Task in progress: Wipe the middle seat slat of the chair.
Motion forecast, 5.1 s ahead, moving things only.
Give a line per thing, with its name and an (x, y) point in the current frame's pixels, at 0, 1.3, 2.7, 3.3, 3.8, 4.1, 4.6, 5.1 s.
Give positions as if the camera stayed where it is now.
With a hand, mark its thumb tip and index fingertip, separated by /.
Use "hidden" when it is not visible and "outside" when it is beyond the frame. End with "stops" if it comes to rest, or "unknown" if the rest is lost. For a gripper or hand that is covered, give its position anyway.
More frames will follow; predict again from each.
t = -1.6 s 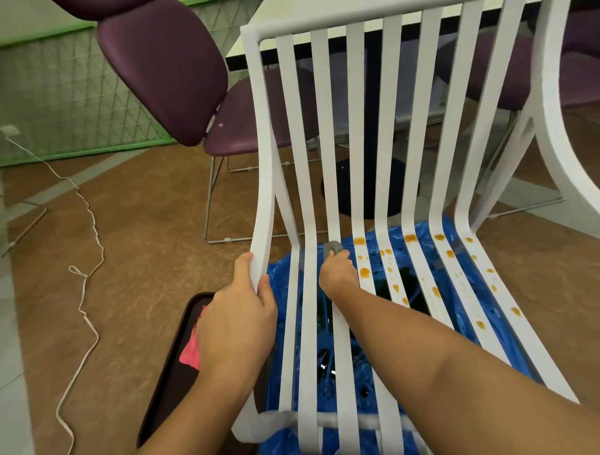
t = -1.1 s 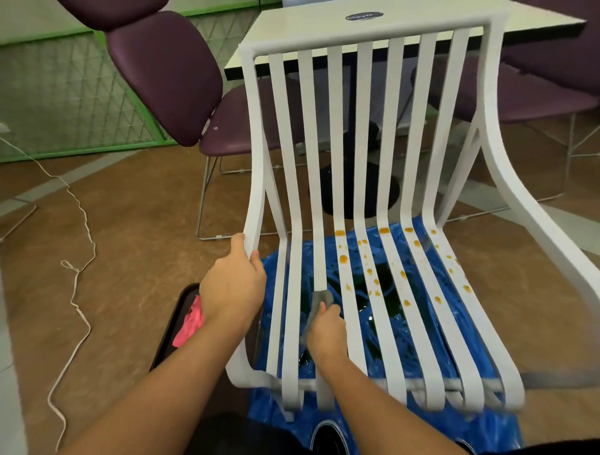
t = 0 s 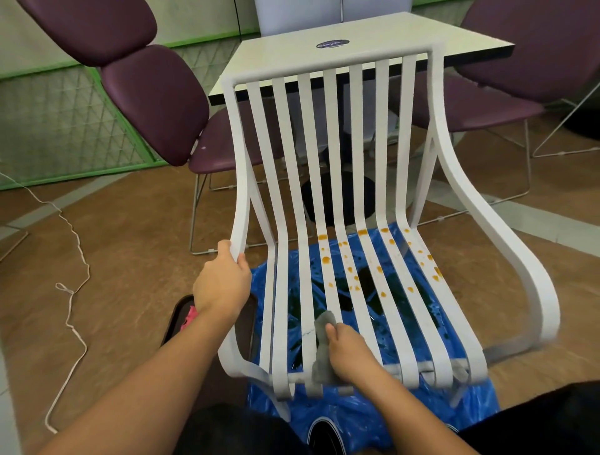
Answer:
gray cleaning cloth: (324, 328) (330, 318) (321, 249) (320, 234) (321, 262) (326, 280) (334, 315) (329, 277)
right hand: (329, 321)/(328, 337) (331, 324)/(347, 318) (322, 251)/(328, 258) (320, 244)/(329, 235) (321, 264)/(325, 267) unknown

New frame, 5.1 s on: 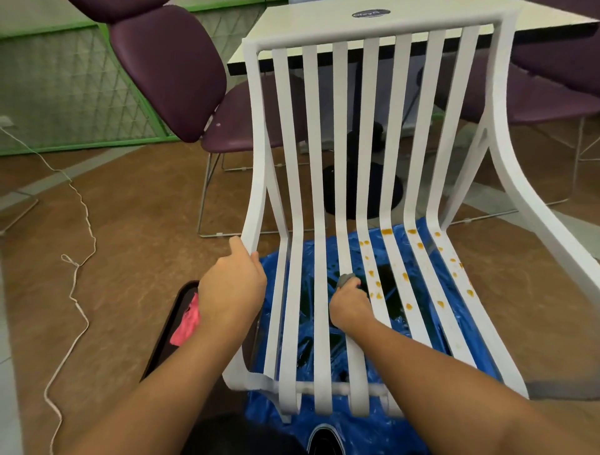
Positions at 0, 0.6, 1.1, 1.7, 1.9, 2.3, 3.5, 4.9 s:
gray cleaning cloth: (346, 280) (341, 238) (339, 225) (339, 245) (342, 262) (348, 308) (342, 258) (344, 281)
left hand: (253, 250)/(242, 252) (256, 254)/(245, 249) (256, 253)/(242, 242) (256, 255)/(243, 247) (257, 257)/(244, 246) (254, 256)/(242, 250) (256, 254)/(244, 240) (250, 253)/(244, 218)
right hand: (344, 301)/(356, 290) (336, 255)/(354, 243) (338, 244)/(348, 230) (336, 254)/(342, 252) (333, 288)/(344, 271) (342, 318)/(362, 307) (339, 262)/(346, 264) (345, 300)/(352, 281)

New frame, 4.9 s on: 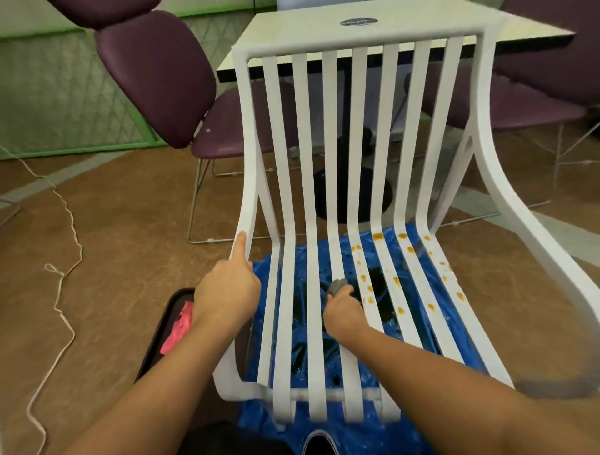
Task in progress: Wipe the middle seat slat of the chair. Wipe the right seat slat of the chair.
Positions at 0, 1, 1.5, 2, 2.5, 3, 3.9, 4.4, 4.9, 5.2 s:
gray cleaning cloth: (337, 286) (337, 276) (332, 239) (331, 238) (337, 291) (346, 365) (387, 331) (369, 323) stops
left hand: (241, 261)/(235, 225) (245, 261)/(234, 234) (246, 262)/(234, 235) (245, 260)/(234, 235) (244, 260)/(234, 239) (243, 263)/(234, 242) (243, 262)/(233, 242) (243, 264)/(234, 245) (310, 303)/(302, 280) (335, 326)/(286, 307)
right hand: (339, 304)/(344, 286) (333, 298)/(350, 276) (330, 253)/(337, 246) (329, 252)/(339, 241) (336, 310)/(350, 293) (337, 376)/(361, 349) (393, 338)/(388, 326) (373, 323)/(377, 330) (370, 328)/(377, 330) (368, 327)/(375, 335)

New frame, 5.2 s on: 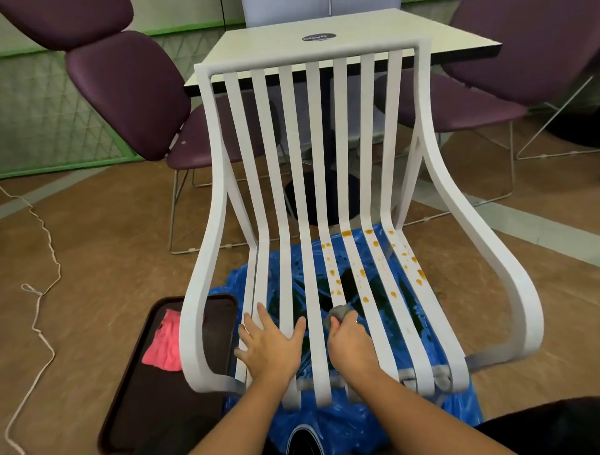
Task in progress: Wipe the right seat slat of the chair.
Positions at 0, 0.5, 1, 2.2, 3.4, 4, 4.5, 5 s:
gray cleaning cloth: (337, 313) (335, 298) (335, 300) (337, 308) (330, 272) (325, 242) (322, 230) (326, 247)
right hand: (335, 317)/(342, 325) (331, 302)/(339, 304) (331, 305)/(340, 308) (331, 312)/(339, 317) (325, 274)/(337, 277) (320, 244)/(330, 247) (322, 232)/(325, 231) (323, 262)/(333, 250)

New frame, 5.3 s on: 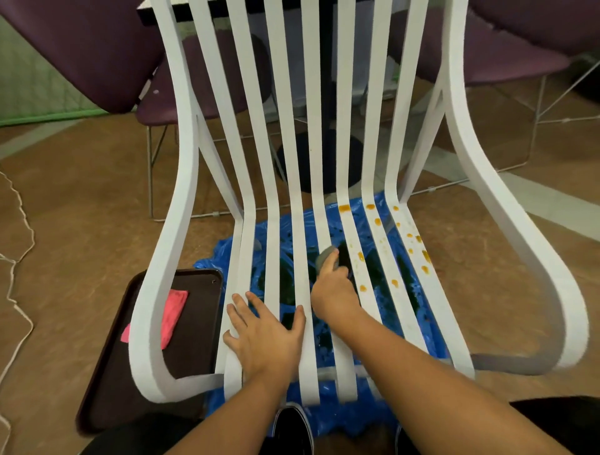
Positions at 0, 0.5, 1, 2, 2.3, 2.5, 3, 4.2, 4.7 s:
gray cleaning cloth: (324, 258) (325, 250) (321, 209) (328, 288) (325, 263) (324, 245) (333, 313) (330, 298) (326, 268)
left hand: (298, 305)/(245, 292) (299, 304)/(246, 291) (300, 306)/(247, 291) (300, 306)/(256, 295) stops
right hand: (322, 287)/(338, 252) (319, 280)/(336, 238) (311, 240)/(325, 201) (322, 302)/(340, 274) (321, 273)/(343, 249) (319, 253)/(334, 243) (328, 321)/(342, 313) (328, 296)/(334, 307) (329, 269)/(334, 274)

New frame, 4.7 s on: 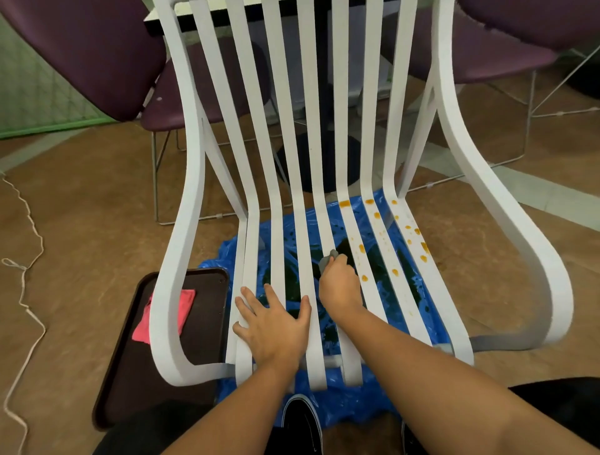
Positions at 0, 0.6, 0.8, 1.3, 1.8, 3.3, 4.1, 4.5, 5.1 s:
gray cleaning cloth: (328, 260) (335, 281) (334, 275) (326, 233) (318, 199) (375, 299) (363, 268) (367, 278) (358, 250)
right hand: (331, 261)/(336, 265) (329, 303)/(352, 272) (328, 302)/(351, 264) (326, 250)/(335, 229) (315, 211)/(333, 193) (369, 303)/(383, 297) (362, 268)/(369, 279) (362, 278)/(370, 289) (352, 251)/(363, 259)

